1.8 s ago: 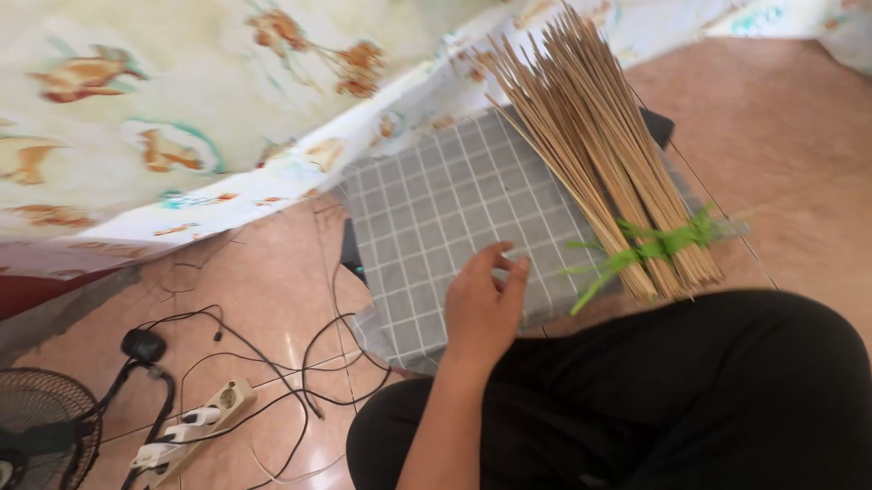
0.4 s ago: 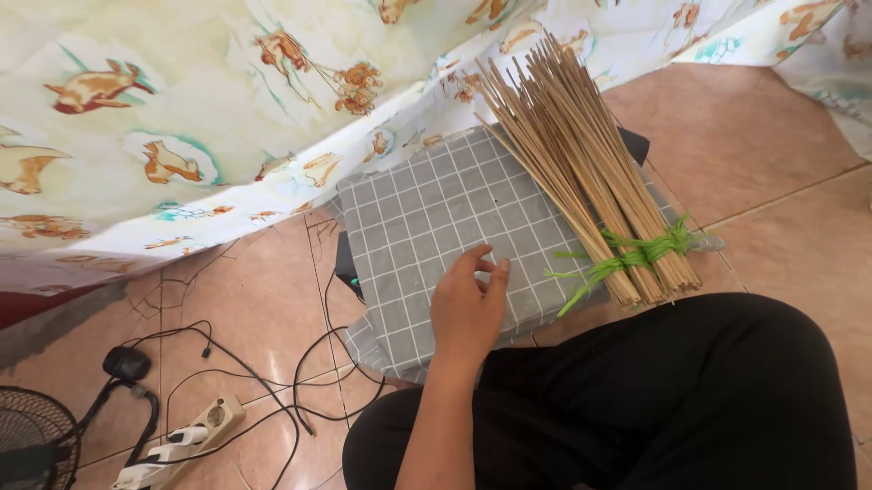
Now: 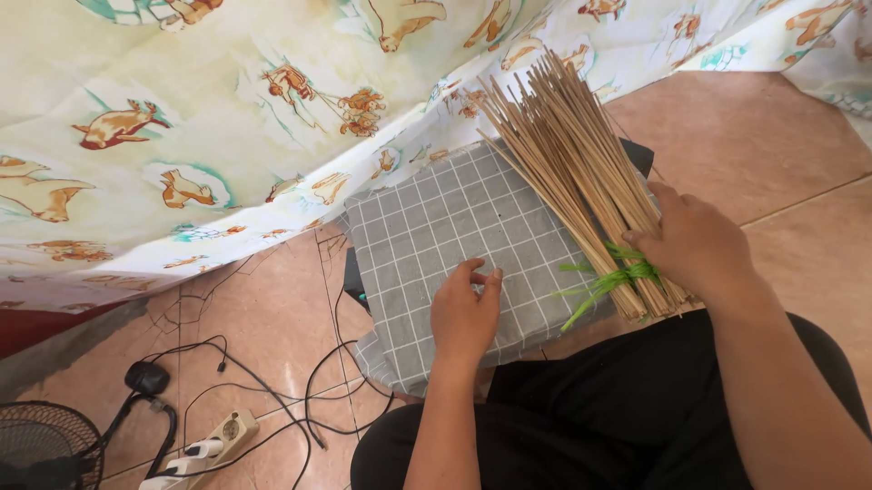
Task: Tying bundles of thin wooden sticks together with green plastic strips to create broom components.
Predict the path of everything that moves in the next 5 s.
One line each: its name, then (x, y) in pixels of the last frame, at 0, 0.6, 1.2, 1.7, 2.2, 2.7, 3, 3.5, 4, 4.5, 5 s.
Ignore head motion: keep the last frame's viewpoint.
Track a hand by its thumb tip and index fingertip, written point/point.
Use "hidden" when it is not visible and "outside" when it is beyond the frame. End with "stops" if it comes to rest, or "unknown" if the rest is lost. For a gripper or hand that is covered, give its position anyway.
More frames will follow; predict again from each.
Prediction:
bundle of thin wooden sticks: (604, 195) (612, 228) (441, 258) (396, 258) (397, 265) (351, 262) (348, 246) (359, 282) (413, 283) (449, 278) (428, 274)
green plastic strip: (644, 263) (665, 311) (510, 348) (501, 356) (497, 358) (501, 338) (518, 350) (537, 331) (524, 235) (535, 242) (535, 242)
left hand: (495, 275)/(481, 264) (501, 271)/(495, 258) (473, 256)/(468, 252) (462, 274)/(447, 248) (458, 274)/(443, 251) (429, 275)/(426, 242) (450, 272)/(449, 241) (410, 263)/(400, 249) (429, 264)/(446, 285) (458, 268)/(445, 269) (435, 291)/(405, 272)
right hand: (637, 236)/(658, 183) (650, 266)/(631, 234) (525, 337)/(511, 314) (523, 346)/(521, 350) (520, 350)/(511, 355) (606, 243)/(567, 216) (513, 329)/(492, 325) (510, 337)/(503, 304) (516, 249)/(514, 208) (482, 359)/(488, 295) (471, 352)/(473, 306)

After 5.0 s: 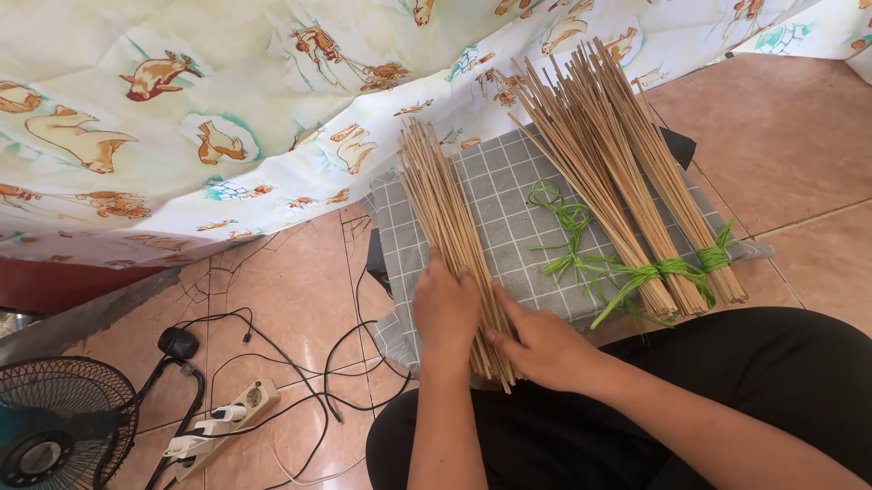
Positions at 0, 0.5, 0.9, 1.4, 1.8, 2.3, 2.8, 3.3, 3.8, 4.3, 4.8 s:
bundle of thin wooden sticks: (458, 252) (459, 245) (460, 246) (462, 248) (445, 229) stops
bundle of thin wooden sticks: (661, 174) (661, 174) (661, 174) (661, 174) (661, 174) (727, 156) (520, 255) (380, 235) (366, 235) (385, 230) (379, 246)
green plastic strip: (713, 256) (713, 256) (713, 256) (713, 256) (713, 256) (750, 288) (636, 353) (537, 318) (539, 314) (532, 322) (530, 321)
left hand: (461, 271)/(433, 251) (435, 279)/(426, 266) (422, 277)/(409, 265) (438, 271)/(419, 266) (442, 262)/(427, 256) (453, 256)/(416, 233) (541, 262)/(558, 234) (437, 231)/(454, 230) (430, 232)/(454, 230) (435, 227)/(461, 229) (408, 233)/(432, 225)
right hand: (495, 335)/(500, 289) (506, 329)/(501, 292) (505, 338)/(499, 293) (528, 322)/(522, 287) (703, 224)/(726, 184) (739, 235)/(751, 212) (602, 299)/(557, 270) (569, 319)/(562, 316) (558, 310)/(545, 301) (558, 326)/(564, 334) (606, 227)/(560, 234)

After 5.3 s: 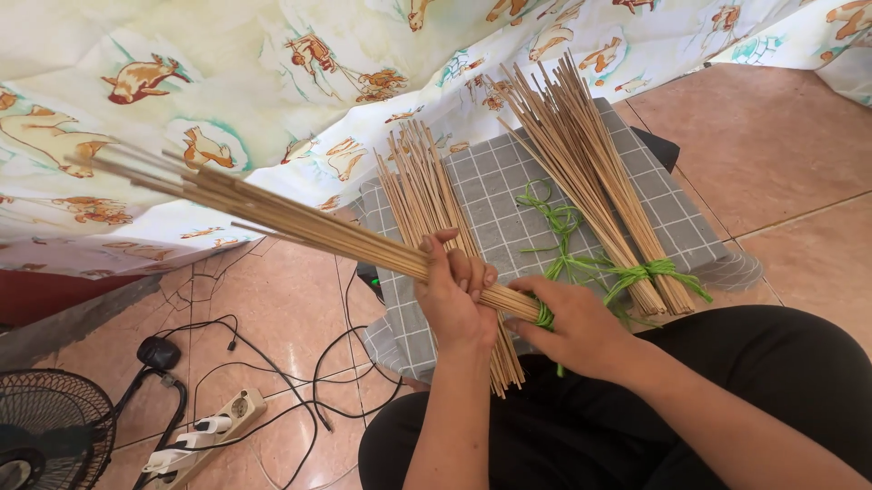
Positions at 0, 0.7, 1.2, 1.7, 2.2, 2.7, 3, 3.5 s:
bundle of thin wooden sticks: (347, 241) (422, 248) (511, 232) (469, 233) (482, 228) stops
bundle of thin wooden sticks: (614, 188) (614, 188) (614, 188) (614, 188) (614, 188) (637, 181) (680, 179) (517, 240)
green plastic strip: (544, 314) (571, 238) stops
left hand: (420, 237)/(449, 233) (436, 240)/(466, 256) (488, 245)/(445, 231) (503, 274)/(478, 246) (527, 269)/(487, 236) (511, 288)/(493, 244) (528, 280)/(500, 241) (547, 258)/(550, 233)
right hand: (516, 325)/(514, 294) (538, 308)/(540, 247) (529, 312)/(522, 273) (520, 315)/(517, 279) (664, 239)/(662, 220) (667, 235)/(679, 199) (693, 241)/(702, 191) (592, 291)/(559, 268)

